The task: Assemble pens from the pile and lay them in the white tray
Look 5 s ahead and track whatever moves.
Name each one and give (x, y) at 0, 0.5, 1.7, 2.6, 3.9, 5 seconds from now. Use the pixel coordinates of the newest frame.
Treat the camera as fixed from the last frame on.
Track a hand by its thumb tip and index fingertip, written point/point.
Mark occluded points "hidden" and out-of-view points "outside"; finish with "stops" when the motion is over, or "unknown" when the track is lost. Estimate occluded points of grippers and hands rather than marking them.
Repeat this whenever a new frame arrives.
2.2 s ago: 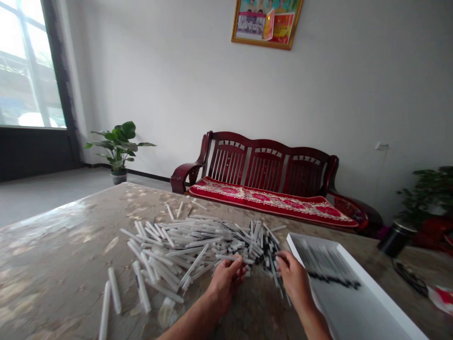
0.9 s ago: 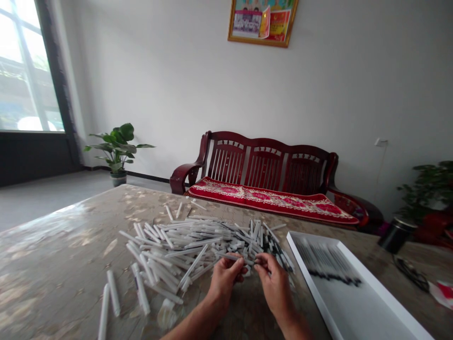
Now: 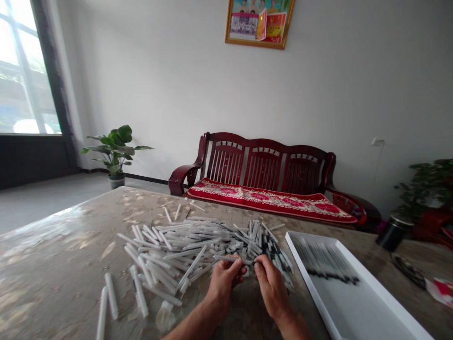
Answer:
translucent white pen: (239, 261) (240, 262) (241, 263) (234, 255) (241, 261) (305, 250)
right hand: (256, 263)/(253, 268) (255, 262)/(255, 274) (257, 257)/(255, 277) (287, 274)/(277, 268) (253, 270)/(253, 271) (311, 241)/(311, 245)

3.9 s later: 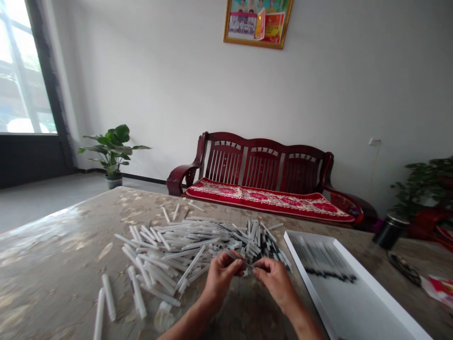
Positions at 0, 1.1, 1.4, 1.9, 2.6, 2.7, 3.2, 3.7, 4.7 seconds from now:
translucent white pen: (240, 261) (304, 250) (343, 253) (343, 250) (348, 263) stops
translucent white pen: hidden hidden hidden hidden hidden hidden (267, 239) (248, 263) (222, 249)
left hand: (245, 261)/(242, 261) (247, 263)/(242, 259) (247, 264)/(241, 259) (245, 263)/(241, 261) (247, 266)/(244, 265) (246, 267)/(244, 265) (243, 266)/(245, 262) (240, 262)/(243, 259) (236, 247)/(234, 256)
right hand: (252, 270)/(252, 271) (310, 240)/(309, 244) (336, 247)/(338, 254) (349, 255)/(344, 255) (273, 242)/(268, 240) (265, 242)/(262, 239) (269, 247)/(265, 239) (255, 270)/(250, 268) (285, 262)/(282, 257)

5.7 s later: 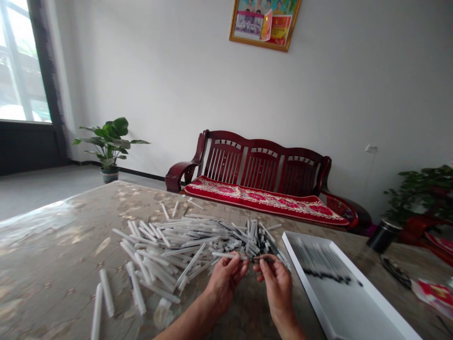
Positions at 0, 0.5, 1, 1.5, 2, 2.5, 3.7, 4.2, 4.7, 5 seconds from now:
translucent white pen: (229, 255) (225, 251) (228, 253) (229, 256) (230, 256) (236, 259) (241, 261) stops
left hand: (241, 254)/(237, 256) (232, 252)/(231, 251) (236, 252)/(232, 253) (239, 253)/(233, 254) (242, 256)/(236, 256) (245, 259)/(238, 258) (249, 262)/(242, 262) stops
right hand: (262, 258)/(259, 258) (265, 260)/(264, 254) (268, 265)/(262, 262) (254, 266)/(246, 263) (255, 263)/(253, 265) (254, 266)/(252, 268) (254, 265)/(252, 273) (254, 263)/(250, 276) stops

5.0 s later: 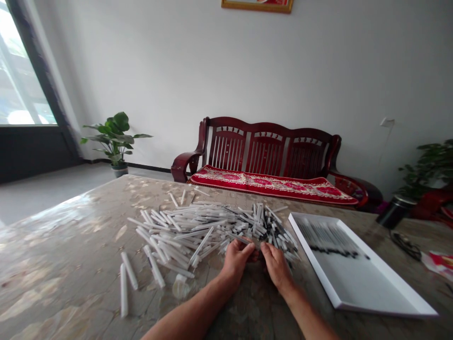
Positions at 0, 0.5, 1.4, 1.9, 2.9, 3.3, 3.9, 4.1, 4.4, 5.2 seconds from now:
translucent white pen: (248, 242) (251, 240) (256, 241) (265, 264) (243, 236) (240, 233) (247, 238) (248, 238) (250, 238) (275, 233)
left hand: (257, 242)/(250, 244) (257, 241)/(251, 243) (261, 246)/(257, 244) (265, 253)/(264, 266) (247, 233)/(243, 236) (243, 230)/(239, 233) (248, 235)/(244, 237) (250, 236)/(246, 238) (251, 237)/(247, 238) (260, 247)/(255, 241)
right hand: (262, 242)/(260, 255) (260, 243)/(260, 254) (265, 240)/(266, 259) (275, 235)/(271, 247) (271, 250)/(267, 248) (254, 258)/(252, 258) (261, 249)/(255, 243) (262, 249)/(256, 243) (258, 249)/(256, 246) (280, 230)/(276, 229)

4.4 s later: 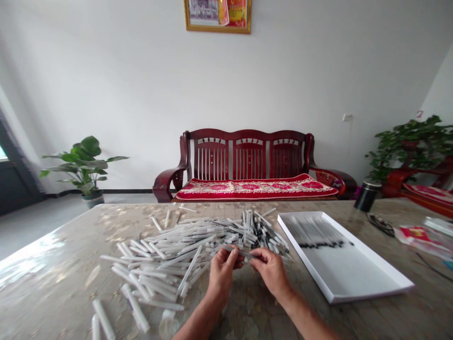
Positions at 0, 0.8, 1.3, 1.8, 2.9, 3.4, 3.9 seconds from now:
translucent white pen: (238, 251) (258, 241) (335, 220) (328, 218) (334, 232) stops
left hand: (240, 250)/(237, 251) (250, 258)/(246, 252) (252, 260)/(248, 259) (245, 256)/(243, 256) (233, 257)/(240, 253) (233, 260)/(240, 254) (238, 253)/(242, 253)
right hand: (250, 260)/(248, 257) (267, 236)/(264, 236) (328, 211)/(328, 218) (328, 219)/(328, 222) (264, 232)/(259, 231) (255, 243)/(252, 243) (250, 257)/(241, 251)

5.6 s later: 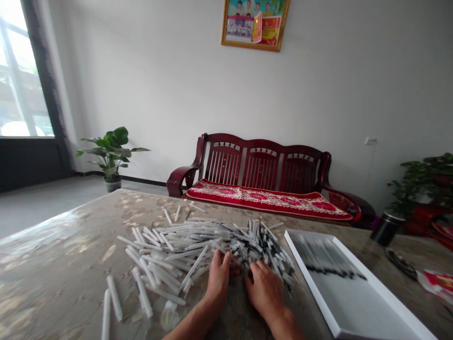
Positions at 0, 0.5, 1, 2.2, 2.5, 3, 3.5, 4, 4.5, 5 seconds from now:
translucent white pen: (224, 251) (215, 246) (215, 246) (230, 254) (232, 255) (232, 256) (232, 255) (235, 256) (237, 259) (242, 261)
left hand: (232, 250)/(229, 253) (221, 241)/(219, 246) (218, 239)/(217, 247) (242, 253)/(237, 256) (239, 253)/(236, 254) (241, 254)/(237, 254) (242, 254)/(237, 254) (243, 254)/(238, 254) (246, 257)/(240, 257) (248, 259)/(242, 260)
right hand: (250, 274)/(250, 276) (259, 271)/(253, 271) (260, 271)/(255, 271) (264, 258)/(260, 261) (260, 264)/(252, 263) (257, 259)/(256, 259) (257, 259)/(256, 257) (255, 259)/(253, 256) (255, 260)/(253, 260) (259, 259)/(254, 271)

